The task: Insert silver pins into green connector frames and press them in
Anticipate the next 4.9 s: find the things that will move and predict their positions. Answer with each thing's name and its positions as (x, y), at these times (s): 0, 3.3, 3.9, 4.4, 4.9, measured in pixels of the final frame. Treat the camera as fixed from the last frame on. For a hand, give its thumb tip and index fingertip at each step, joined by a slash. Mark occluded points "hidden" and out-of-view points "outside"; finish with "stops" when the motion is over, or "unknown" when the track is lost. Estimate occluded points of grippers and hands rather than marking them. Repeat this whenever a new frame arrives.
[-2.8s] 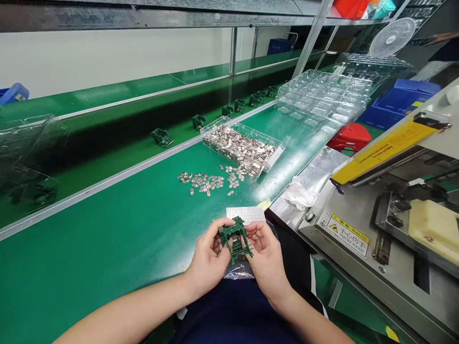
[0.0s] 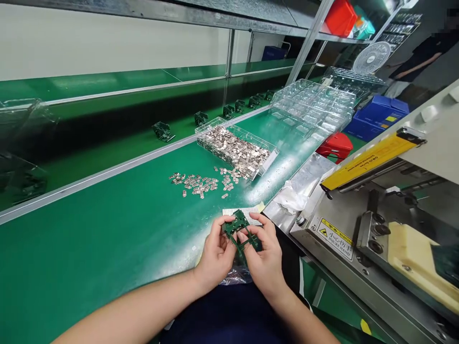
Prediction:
green connector frame: (240, 234) hidden hidden outside outside
green connector frame: (26, 183) (26, 183) (20, 166) (78, 196) (123, 220)
left hand: (237, 235)/(232, 220) (123, 146)/(92, 132) (91, 178)/(67, 170) unknown
right hand: (243, 235)/(242, 234) (240, 196)/(238, 192) (215, 168)/(218, 169) (211, 167)/(213, 169) (227, 208)/(232, 209)

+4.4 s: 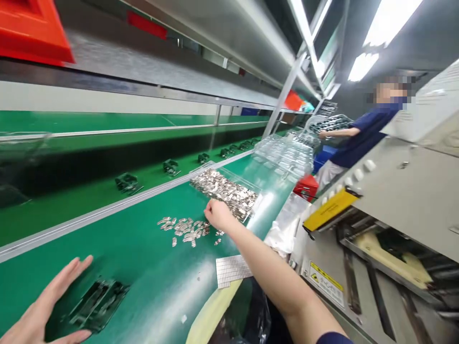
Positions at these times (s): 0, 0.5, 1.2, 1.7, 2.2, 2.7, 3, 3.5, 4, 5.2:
green connector frame: (86, 261) (118, 281) (209, 305) (210, 308) (210, 318) (216, 318) (216, 319) (215, 323) (236, 244) (242, 260)
sheet of silver pins: (232, 269) (232, 269) (232, 269) (232, 269) (232, 269) (232, 269) (232, 269) (232, 269) (232, 269) (242, 284)
right hand: (204, 210)/(205, 213) (226, 261)/(229, 260) (222, 304)/(225, 293) (219, 309)/(226, 295) (217, 311)/(224, 298) (220, 317)/(229, 305) (221, 316)/(229, 306) (217, 324)/(232, 313) (248, 297)/(243, 297) (229, 310)/(230, 312)

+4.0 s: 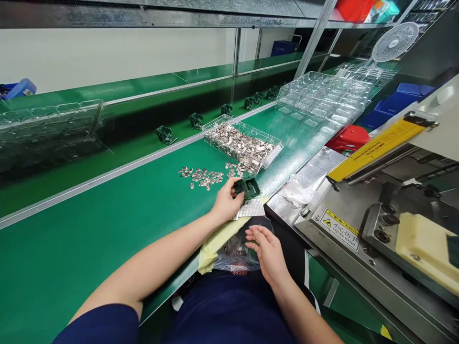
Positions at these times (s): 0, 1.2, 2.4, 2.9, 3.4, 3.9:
green connector frame: (246, 188) (251, 201) (246, 220) (245, 221) (252, 226) (309, 246)
sheet of silver pins: (250, 207) (253, 221) (235, 213) stops
left hand: (241, 195)/(242, 184) (249, 206)/(246, 192) (240, 226)/(241, 212) (245, 226)/(243, 214) (252, 229)/(247, 214) (302, 246)/(304, 228)
right hand: (254, 228)/(251, 229) (239, 237)/(240, 238) (246, 222)/(247, 227) (248, 221)/(255, 227) (251, 222)/(263, 222) (305, 271)/(317, 227)

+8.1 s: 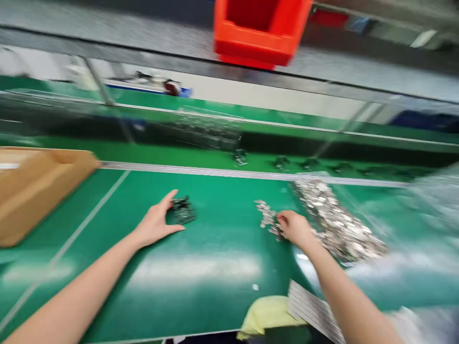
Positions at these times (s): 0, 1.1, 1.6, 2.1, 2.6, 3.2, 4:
green connector frame: (182, 210) (238, 227) (253, 243) (289, 282) (288, 289) (288, 297) (296, 327)
left hand: (188, 225)/(180, 191) (243, 244)/(236, 220) (258, 262)/(250, 236) (287, 295)/(284, 266) (284, 295)/(286, 275) (288, 305)/(286, 281) (300, 335)/(295, 305)

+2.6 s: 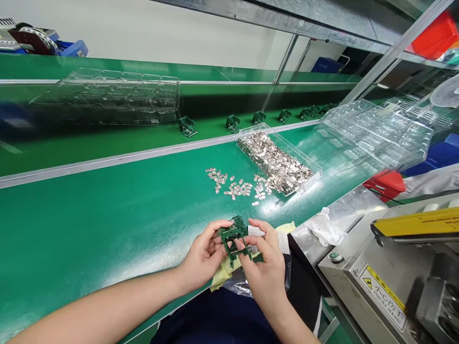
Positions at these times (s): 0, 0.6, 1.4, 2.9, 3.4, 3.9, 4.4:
green connector frame: (235, 238) (235, 244) (243, 265) (288, 235) (283, 219) (272, 253) (275, 261)
sheet of silver pins: (270, 240) (270, 240) (270, 240) (273, 252) (276, 238) (268, 234) (268, 234)
left hand: (231, 245)/(232, 227) (236, 251)/(233, 232) (247, 269)/(242, 248) (292, 240)/(283, 224) (283, 224)/(280, 208) (273, 256)/(264, 238) (267, 266)/(268, 248)
right hand: (244, 244)/(240, 244) (242, 244)/(243, 243) (248, 264)/(255, 266) (259, 267)/(256, 266) (257, 265)/(256, 264) (295, 270)/(289, 269) (274, 261)/(274, 266)

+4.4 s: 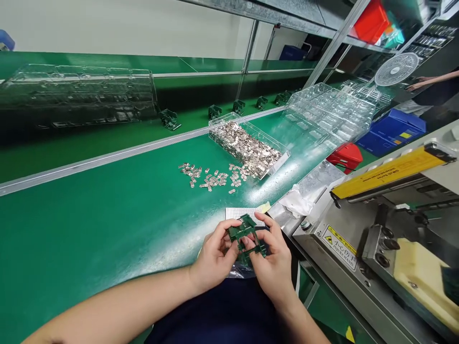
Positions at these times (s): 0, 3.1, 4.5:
green connector frame: (452, 285) (87, 125) (130, 142)
sheet of silver pins: (244, 215) (244, 215) (256, 220)
left hand: (241, 244)/(241, 227) (113, 127)/(90, 122) (270, 215)/(257, 223)
right hand: (246, 238)/(248, 243) (268, 248)/(263, 250) (277, 232)/(253, 246)

